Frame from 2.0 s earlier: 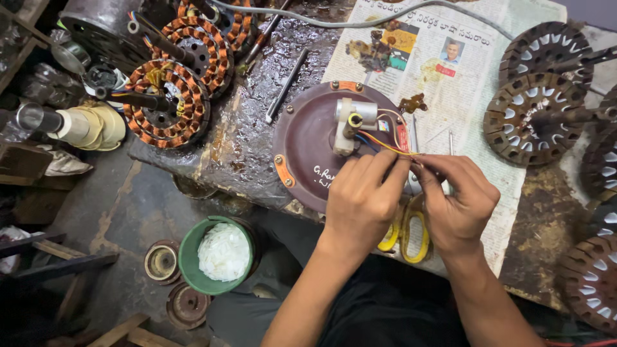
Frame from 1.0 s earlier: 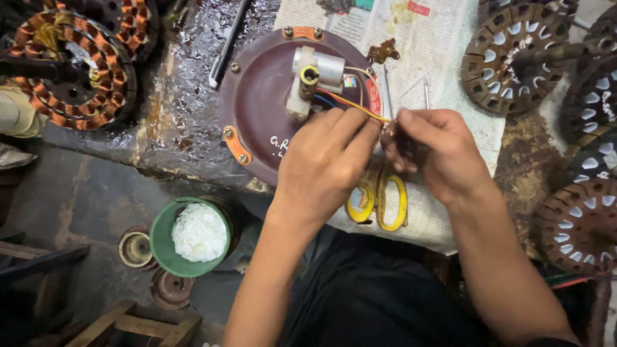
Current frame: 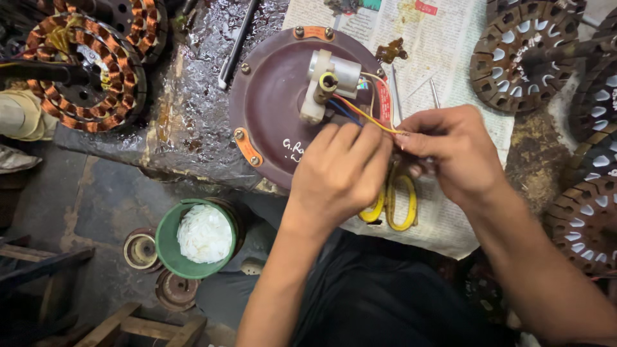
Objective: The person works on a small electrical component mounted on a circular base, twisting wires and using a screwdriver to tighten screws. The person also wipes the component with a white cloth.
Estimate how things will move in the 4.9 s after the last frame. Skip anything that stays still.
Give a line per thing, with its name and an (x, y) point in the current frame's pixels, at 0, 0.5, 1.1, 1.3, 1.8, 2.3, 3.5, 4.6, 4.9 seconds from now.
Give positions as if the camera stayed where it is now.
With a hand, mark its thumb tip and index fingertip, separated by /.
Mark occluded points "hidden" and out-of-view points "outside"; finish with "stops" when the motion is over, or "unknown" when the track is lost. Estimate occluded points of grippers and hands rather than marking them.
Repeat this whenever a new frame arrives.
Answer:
right hand: (404, 139)/(397, 138) (405, 150)/(418, 125) (401, 135)/(402, 133) (399, 133)/(390, 148) (403, 137)/(399, 128) (397, 146)/(399, 143) (412, 140)/(400, 151) (427, 102)/(421, 108) (374, 110)/(373, 98)

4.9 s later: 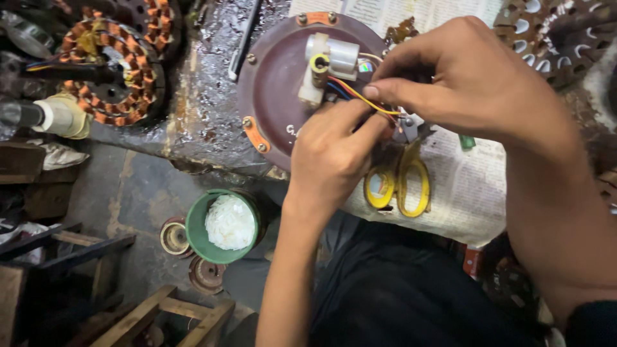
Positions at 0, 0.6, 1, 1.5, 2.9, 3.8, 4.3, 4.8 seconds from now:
bunch of yellow, red and blue wires: (362, 98) (347, 103) (354, 98) (356, 94) (381, 83) (366, 85) (366, 90) (384, 90)
left hand: (385, 131)/(384, 122) (368, 145)/(364, 118) (334, 124)/(339, 89) (328, 113)/(334, 87) (385, 94)/(384, 74) (386, 85)/(385, 79) (387, 94)/(384, 82) (392, 99)/(397, 85)
right hand: (382, 91)/(382, 79) (375, 115)/(371, 97) (368, 139)/(378, 103) (393, 111)/(381, 92) (419, 81)/(424, 61) (431, 62)/(428, 82) (408, 87)/(415, 89) (429, 102)/(434, 86)

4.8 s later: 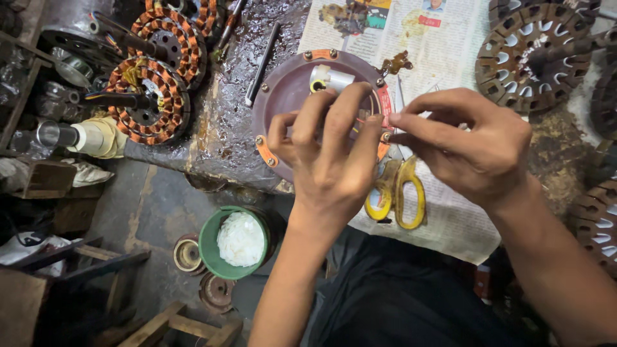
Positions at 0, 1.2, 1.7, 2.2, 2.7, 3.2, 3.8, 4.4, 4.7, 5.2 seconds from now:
bunch of yellow, red and blue wires: (362, 122) (336, 120) (334, 118) (334, 121) (336, 121) (334, 121) (335, 125) (351, 132) (359, 144) (366, 145)
left hand: (370, 129)/(373, 118) (366, 134)/(367, 134) (359, 126)/(362, 133) (362, 137)/(361, 138) (363, 139)/(362, 136) (363, 139)/(364, 134) (362, 144)/(363, 138) (365, 138)/(363, 131) (360, 146)/(362, 130) (360, 148)/(367, 132)
right hand: (401, 131)/(402, 118) (391, 137)/(378, 147) (386, 138)/(388, 127) (383, 131)/(389, 121) (390, 143)/(381, 130) (384, 140)/(378, 130) (389, 138)/(382, 125) (400, 136)/(398, 128) (385, 154)/(386, 143) (397, 148)/(397, 127)

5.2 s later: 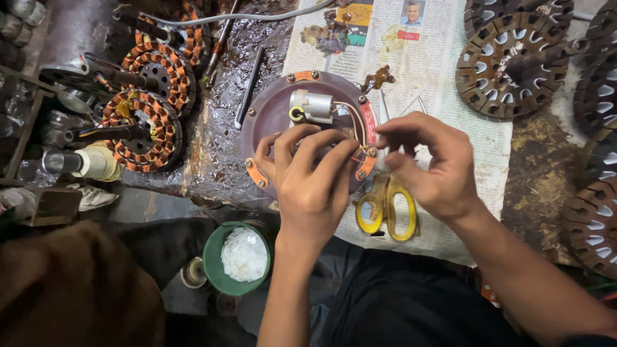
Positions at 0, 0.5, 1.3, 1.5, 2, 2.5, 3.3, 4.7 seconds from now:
bunch of yellow, red and blue wires: (352, 154) (353, 141) (342, 142) (342, 141) (341, 141) (340, 140) (339, 135) (332, 142)
left hand: (347, 158)/(351, 142) (352, 153)/(354, 136) (365, 166)/(367, 154) (373, 165)/(372, 144) (368, 159)/(366, 140) (371, 158)/(370, 143) (362, 159)/(367, 133) (355, 159)/(362, 148)

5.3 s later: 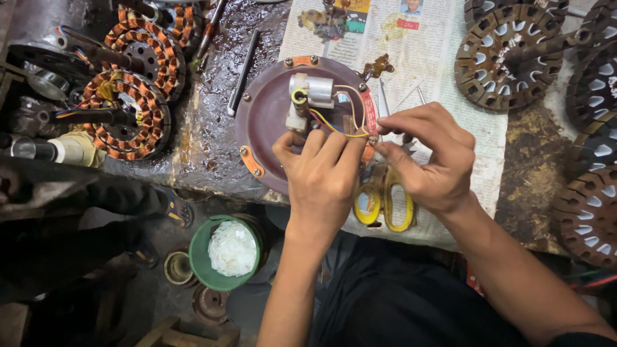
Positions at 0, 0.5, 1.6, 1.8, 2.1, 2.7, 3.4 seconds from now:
round maroon fan motor with capacitor: (306, 126) (306, 126) (313, 123) (312, 120) (311, 121) (318, 113) (317, 115)
bunch of yellow, red and blue wires: (335, 130) (342, 130) (345, 111) stops
green-handled screwdriver: (423, 100) hidden (442, 143) (438, 146) (392, 155) (365, 126) (368, 128)
left hand: (358, 148)/(362, 139) (366, 167)/(375, 138) (302, 143)/(259, 88) (312, 137)/(301, 67) (322, 128)/(287, 67) (323, 126)/(293, 73) (326, 121)/(295, 74)
right hand: (379, 142)/(386, 122) (381, 130)/(385, 124) (459, 142)/(438, 123) (449, 153)/(436, 137) (400, 169)/(392, 147) (375, 145)/(365, 119) (378, 138)/(371, 117)

